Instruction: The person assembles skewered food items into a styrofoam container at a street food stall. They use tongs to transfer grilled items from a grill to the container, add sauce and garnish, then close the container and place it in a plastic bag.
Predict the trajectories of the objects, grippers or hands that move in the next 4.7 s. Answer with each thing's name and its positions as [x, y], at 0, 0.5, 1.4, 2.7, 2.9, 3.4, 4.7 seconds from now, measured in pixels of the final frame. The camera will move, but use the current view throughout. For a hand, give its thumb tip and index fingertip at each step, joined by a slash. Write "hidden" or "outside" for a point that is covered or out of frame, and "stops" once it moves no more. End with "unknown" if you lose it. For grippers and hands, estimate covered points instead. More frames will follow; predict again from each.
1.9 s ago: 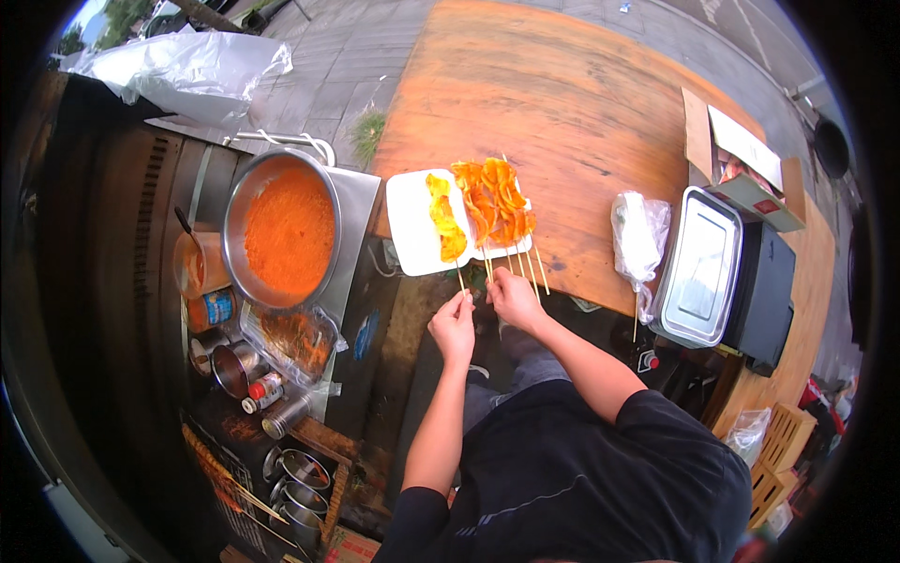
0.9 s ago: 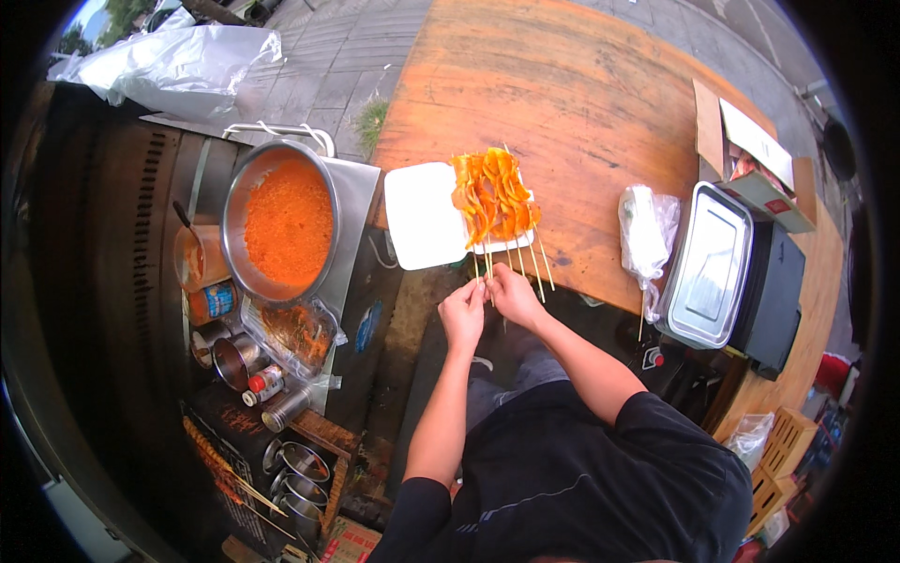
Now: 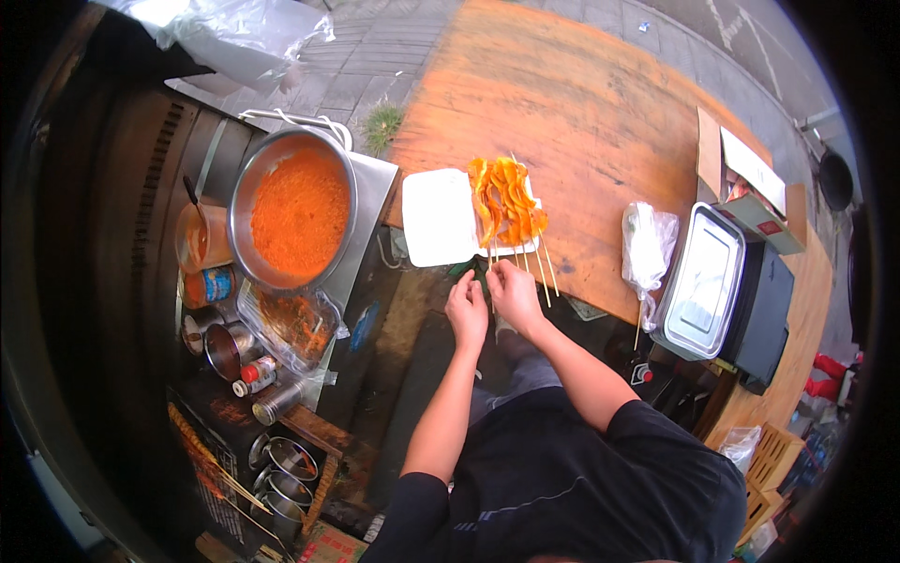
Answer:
grilled sausage skewer: [201, 453] [201, 453] [201, 453] [195, 475] [205, 460] stops
left hand: [476, 280]/[469, 273] [499, 271]/[503, 270] [490, 271]/[498, 274] [250, 494]/[250, 486] [249, 471]/[254, 464] [281, 512]/[263, 496] [670, 446]/[694, 434]
right hand: [491, 272]/[495, 273] [505, 269]/[507, 271] [503, 267]/[506, 269] [410, 416]/[408, 407] [317, 463]/[311, 454] [291, 473]/[288, 461] [664, 523]/[663, 519]

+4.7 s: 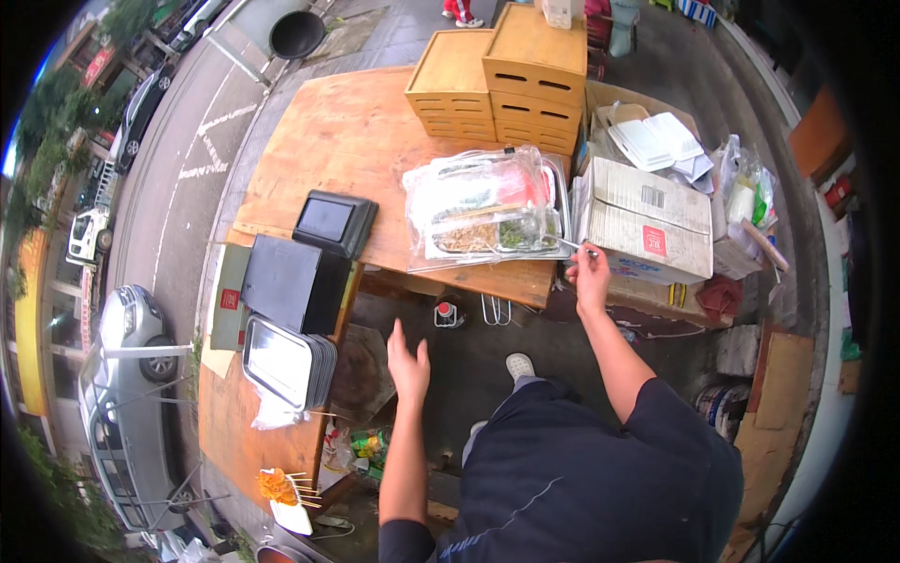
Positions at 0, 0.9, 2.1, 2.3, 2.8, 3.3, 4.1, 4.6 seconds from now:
small metal ladle: [565, 242] [534, 245] [579, 270] [575, 267] [430, 282] [259, 461] [255, 476] [253, 475]
clear plastic tray cover: [482, 204] [483, 169] [484, 197] [484, 199] [463, 194] stops
left hand: [422, 345]/[397, 323] [418, 207]/[406, 182] [433, 253]/[417, 233] [433, 247]/[419, 230] [430, 326]/[420, 305] [439, 533]/[436, 531] [464, 517]/[464, 513] [444, 521]/[443, 518]
right hand: [581, 249]/[580, 248] [538, 254]/[542, 250] [603, 268]/[596, 270] [601, 267]/[594, 267] [451, 268]/[447, 272] [254, 452]/[261, 453] [249, 472]/[254, 470] [246, 466]/[253, 467]

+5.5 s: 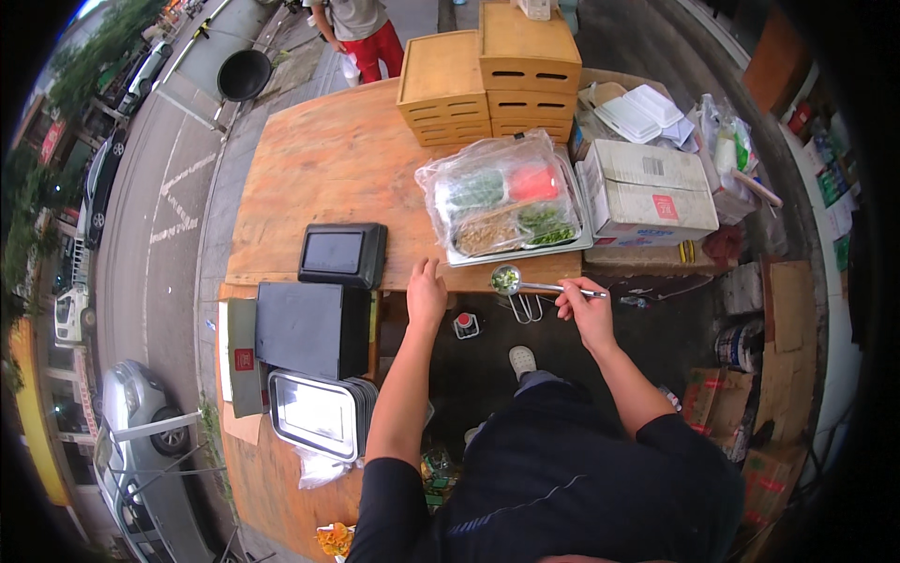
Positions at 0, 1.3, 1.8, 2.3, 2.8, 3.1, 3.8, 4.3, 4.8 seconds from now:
small metal ladle: [541, 286] [539, 245] [520, 293] [332, 492] [320, 539] [314, 540] [323, 519] [537, 312] [527, 262]
left hand: [436, 276]/[434, 262] [434, 236]/[431, 224] [446, 271]/[436, 252] [466, 520]/[459, 516] [553, 519]/[552, 516] [545, 518]/[545, 515] [457, 513]/[453, 507] [429, 335]/[425, 323] [436, 257]/[435, 254]
right hand: [566, 284]/[557, 286] [550, 241]/[542, 245] [550, 280]/[541, 286] [327, 479]/[333, 480] [311, 535]/[316, 531] [314, 541]/[315, 538] [322, 504]/[329, 506] [558, 307]/[550, 311] [551, 266]/[541, 266]

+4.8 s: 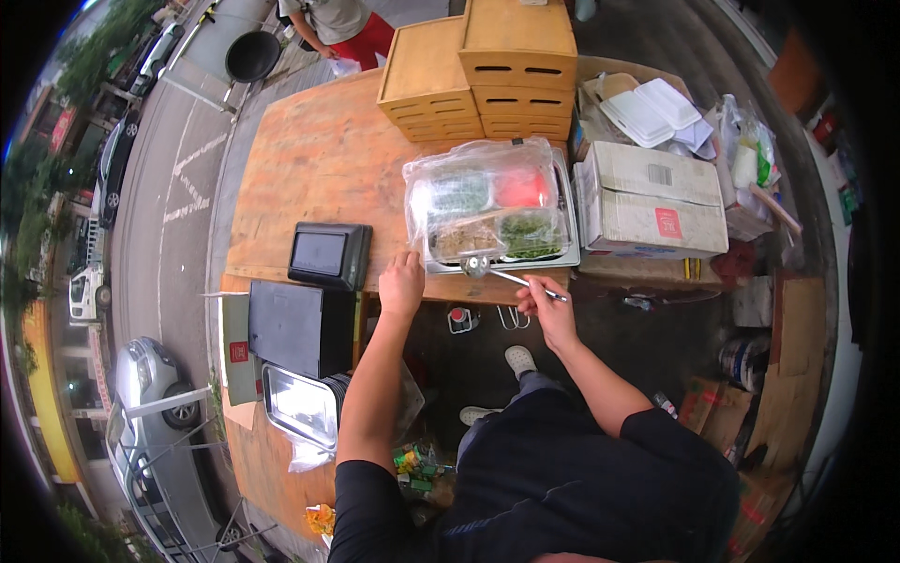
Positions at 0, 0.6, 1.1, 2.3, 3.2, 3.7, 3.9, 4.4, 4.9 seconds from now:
clear plastic tray cover: [485, 200] [483, 207] [444, 224] stops
clear plastic bag: hidden hidden hidden outside outside outside outside outside [439, 543]
left hand: [416, 263]/[415, 260] [425, 274]/[424, 260] [400, 439]/[391, 431] outside outside outside outside outside outside
right hand: [532, 282]/[523, 280] [560, 277]/[565, 264] [407, 404]/[424, 406] outside outside outside outside [464, 561]/outside [432, 520]/[432, 532]

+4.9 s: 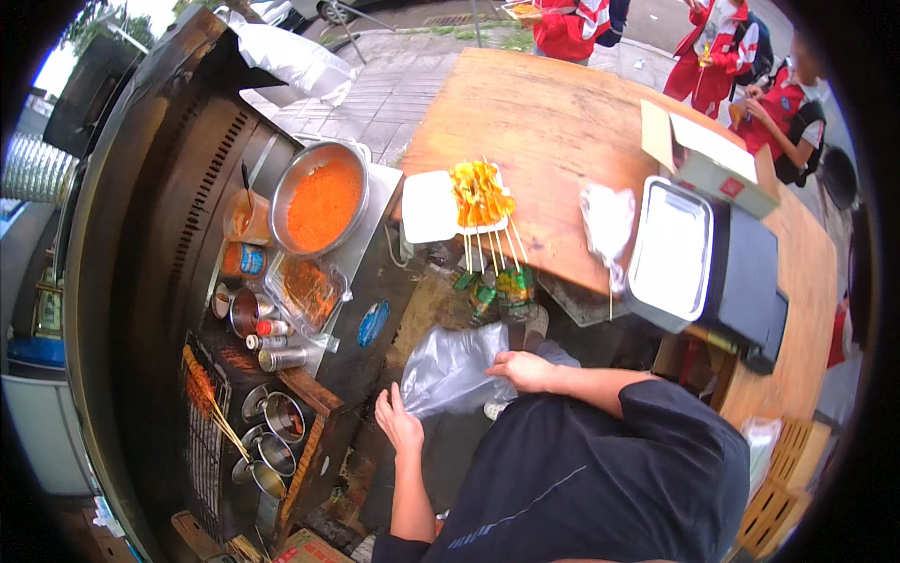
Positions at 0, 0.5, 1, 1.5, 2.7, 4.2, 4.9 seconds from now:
white foam clamshell container: [454, 203] [454, 203] [462, 202] [475, 200] [474, 199] [478, 192] [546, 188]
clear plastic bag: [454, 369] [424, 320] [431, 251] [448, 260] [447, 259] [447, 243] [458, 281]
left hand: [401, 407]/[389, 384] [404, 269]/[397, 250] [415, 239]/[421, 227] [461, 212]/[449, 196] [469, 211]/[450, 191] [496, 212]/[469, 179] [415, 274]/[414, 265]
right hand: [505, 379]/[480, 371] [516, 193]/[514, 205] [506, 190]/[507, 207] [497, 183]/[495, 204] [482, 237]/[489, 196] [482, 189]/[495, 197] [557, 180]/[558, 177]

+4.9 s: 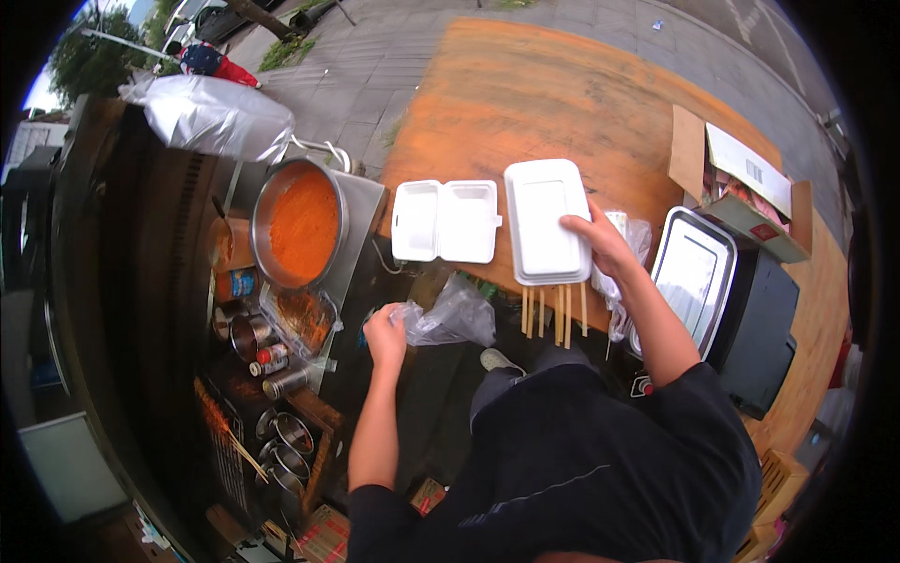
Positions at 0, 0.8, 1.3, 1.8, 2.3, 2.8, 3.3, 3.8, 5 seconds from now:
white foam clamshell container: [547, 221] [507, 313] [545, 279] [548, 274] [535, 267] [534, 243] stops
clear plastic bag: [447, 317] [512, 284] [570, 276] [554, 269] [534, 265] [542, 250] [546, 244] [552, 253] [537, 244]
left hand: [402, 312]/[401, 300] [606, 294]/[614, 291] [540, 314]/[515, 285] [505, 280]/[505, 278] [460, 295]/[466, 296] [478, 321]/[481, 317] [513, 306]/[512, 304] [520, 295]/[518, 294] [531, 251]/[511, 252]
right hand: [560, 219]/[563, 201] [518, 333]/[534, 298] [553, 279]/[555, 259] [558, 265]/[554, 260] [547, 260]/[539, 254] [544, 238]/[545, 226] [549, 266]/[571, 242] [578, 299]/[591, 295] [535, 271]/[521, 264]

